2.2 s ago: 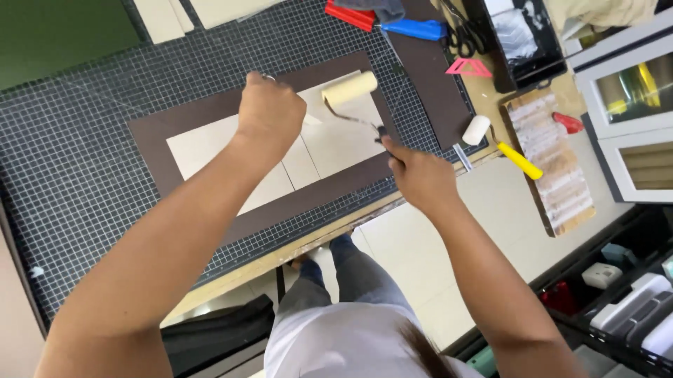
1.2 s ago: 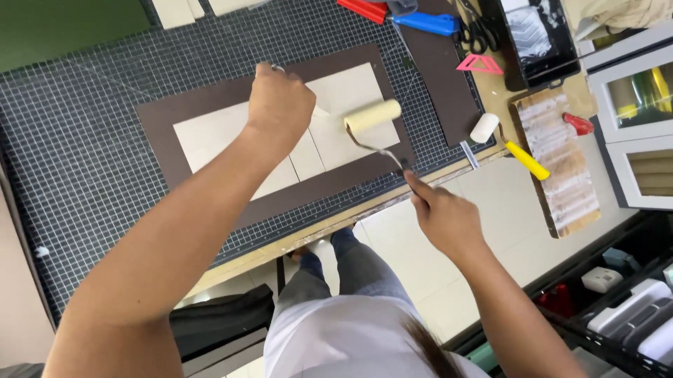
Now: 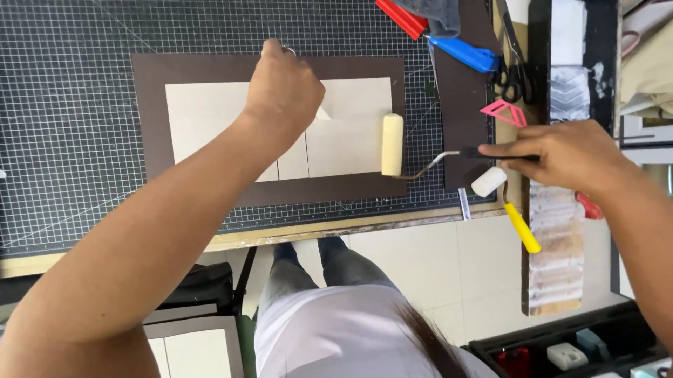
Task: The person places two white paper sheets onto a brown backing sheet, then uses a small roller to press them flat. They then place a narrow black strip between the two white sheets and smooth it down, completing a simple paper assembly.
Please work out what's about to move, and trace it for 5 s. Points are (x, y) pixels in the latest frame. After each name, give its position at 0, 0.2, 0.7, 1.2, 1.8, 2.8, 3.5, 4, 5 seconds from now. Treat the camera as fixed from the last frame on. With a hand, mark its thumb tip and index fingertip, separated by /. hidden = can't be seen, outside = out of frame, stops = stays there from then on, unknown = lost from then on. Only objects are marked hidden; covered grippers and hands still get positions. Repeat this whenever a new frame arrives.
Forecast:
cream paint roller with black handle: (444, 154) (444, 154) (415, 165) (369, 159) (341, 162) (290, 165) (229, 174) (234, 175) (373, 165)
white bone folder: (322, 113) (323, 116) (320, 113) (268, 130) hidden (223, 120) hidden hidden hidden
left hand: (287, 100)/(286, 109) (288, 102)/(287, 114) (278, 94)/(287, 109) (224, 120)/(234, 131) (233, 112)/(242, 123) (179, 96)/(186, 116) (188, 90)/(200, 104) (187, 93)/(198, 104) (210, 100)/(210, 97)
right hand: (505, 164)/(482, 149) (507, 161)/(484, 148) (485, 172)/(458, 158) (424, 166)/(401, 154) (395, 163)/(371, 155) (339, 165)/(317, 156) (275, 175)/(253, 166) (281, 177)/(258, 168) (428, 172)/(405, 161)

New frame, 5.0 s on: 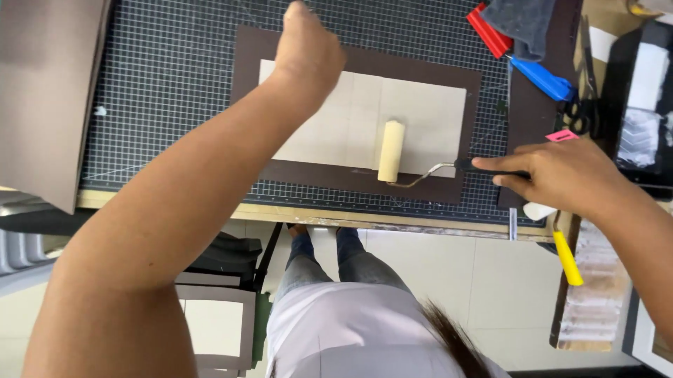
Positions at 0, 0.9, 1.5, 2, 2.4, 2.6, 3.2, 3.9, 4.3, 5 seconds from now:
cream paint roller with black handle: (439, 166) (452, 149) (340, 115) (321, 112) (498, 127) (657, 148) (641, 161) stops
white bone folder: hidden (288, 70) (209, 132) (124, 94) (251, 63) (430, 88) (578, 79) (555, 34) (553, 36) (563, 77)
square white sheet: (313, 128) (313, 128) (313, 128) (290, 99) (298, 103) stops
gray cloth: (519, 24) (519, 24) (519, 24) (519, 24) (519, 24) (519, 24) (519, 24) outside outside outside
left hand: (310, 75)/(308, 73) (239, 55)/(251, 75) (160, 147)/(187, 154) (77, 116)/(92, 99) (215, 95)/(215, 77) (381, 129)/(395, 100) (537, 115)/(538, 109) (525, 11)/(519, 1) (538, 14)/(529, 9) (522, 8)/(517, 8)
right hand: (500, 179)/(477, 165) (522, 171)/(502, 152) (391, 120)/(372, 108) (376, 119)/(356, 112) (535, 187)/(546, 166) (644, 213)/(668, 195) (602, 154)/(605, 143) (558, 53)/(555, 43) (554, 54)/(556, 45) (572, 86)/(548, 100)

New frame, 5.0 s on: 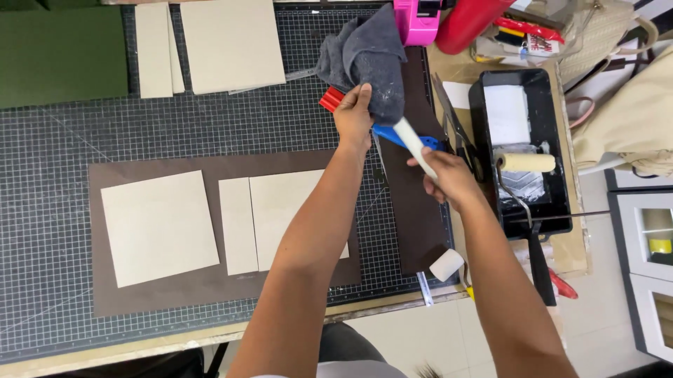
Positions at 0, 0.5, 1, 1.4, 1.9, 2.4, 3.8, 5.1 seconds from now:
white bone folder: (414, 145) (426, 169) (407, 188) stops
square white sheet: (160, 228) (160, 228) (147, 229) (133, 234) (45, 259) (60, 248) (131, 240) (131, 238)
gray cloth: (366, 61) (329, 104) stops
left hand: (368, 85)/(368, 83) (278, 165)/(271, 143) (111, 271)/(71, 246) (70, 273)/(35, 249) outside outside (88, 257)/(75, 223) (88, 264)/(74, 226)
right hand: (425, 151)/(413, 164) (422, 186)/(440, 165) (213, 226)/(215, 217) (211, 227)/(206, 221) (168, 237)/(152, 234) (171, 233)/(174, 235) (208, 242)/(208, 228) (220, 235)/(221, 222)

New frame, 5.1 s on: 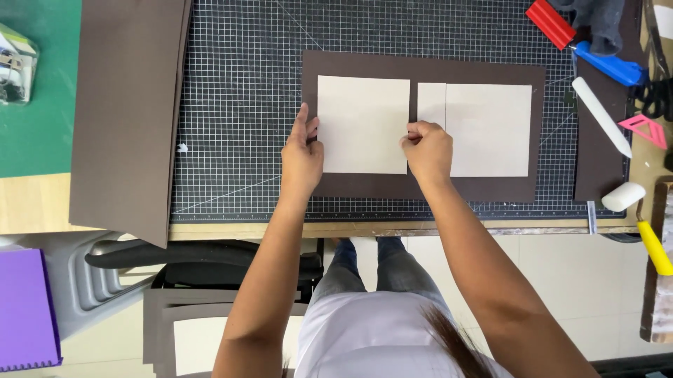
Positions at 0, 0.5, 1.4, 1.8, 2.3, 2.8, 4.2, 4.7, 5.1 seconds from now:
narrow white strip: (431, 110) (431, 110) (431, 110) (443, 97) (436, 121) (455, 185) (561, 156) (482, 107) (440, 112)
left hand: (313, 147)/(304, 109) (323, 146)/(319, 117) (320, 174)/(326, 85) (323, 166)/(325, 86) (430, 67)/(413, 66) (433, 154)/(434, 134) (497, 165)/(511, 126) (440, 101)/(451, 72) (400, 125)/(401, 96)
right hand: (407, 142)/(410, 130) (407, 141)/(411, 126) (401, 172)/(394, 99) (402, 170)/(388, 90) (423, 230)/(420, 237) (413, 252)/(424, 240) (450, 203)/(483, 161) (428, 155)/(454, 116) (414, 139)/(434, 111)

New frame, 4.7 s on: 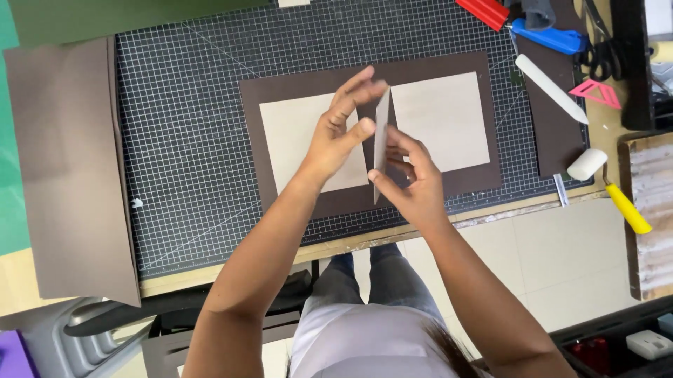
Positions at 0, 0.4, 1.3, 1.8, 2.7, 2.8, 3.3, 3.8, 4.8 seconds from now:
narrow white strip: (381, 144) (380, 132) (375, 130) stops
left hand: (370, 120)/(377, 87) (355, 136)/(351, 107) (356, 137)/(355, 107) (356, 136)/(355, 107) (355, 136)/(354, 106) (352, 136)/(354, 107) (365, 171)/(355, 105) stops
right hand: (374, 172)/(392, 129) (368, 149)/(383, 118) (365, 146)/(380, 118) (366, 147)/(380, 120) (366, 146)/(379, 118) (368, 147)/(378, 118) (369, 149)/(379, 116) stops

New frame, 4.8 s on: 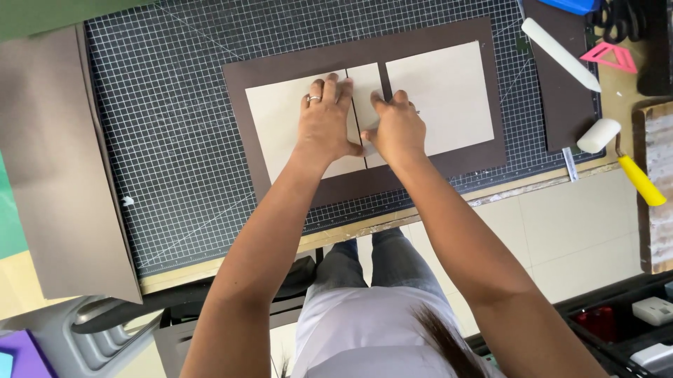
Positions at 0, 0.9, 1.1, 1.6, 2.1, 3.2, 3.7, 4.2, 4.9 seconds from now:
left hand: (363, 155)/(347, 85) (364, 155)/(349, 87) (364, 157)/(356, 96) (374, 171)/(356, 94) (371, 168)/(355, 94) (367, 159)/(355, 96) (366, 162)/(355, 96) (366, 162)/(355, 96) (367, 163)/(368, 85)
right hand: (367, 137)/(374, 98) (366, 137)/(372, 100) (366, 134)/(370, 106) (369, 128)/(374, 100) (376, 121)/(365, 85) (394, 173)/(395, 164) (389, 175)/(395, 161) (389, 174)/(396, 160) (411, 170)/(416, 164)

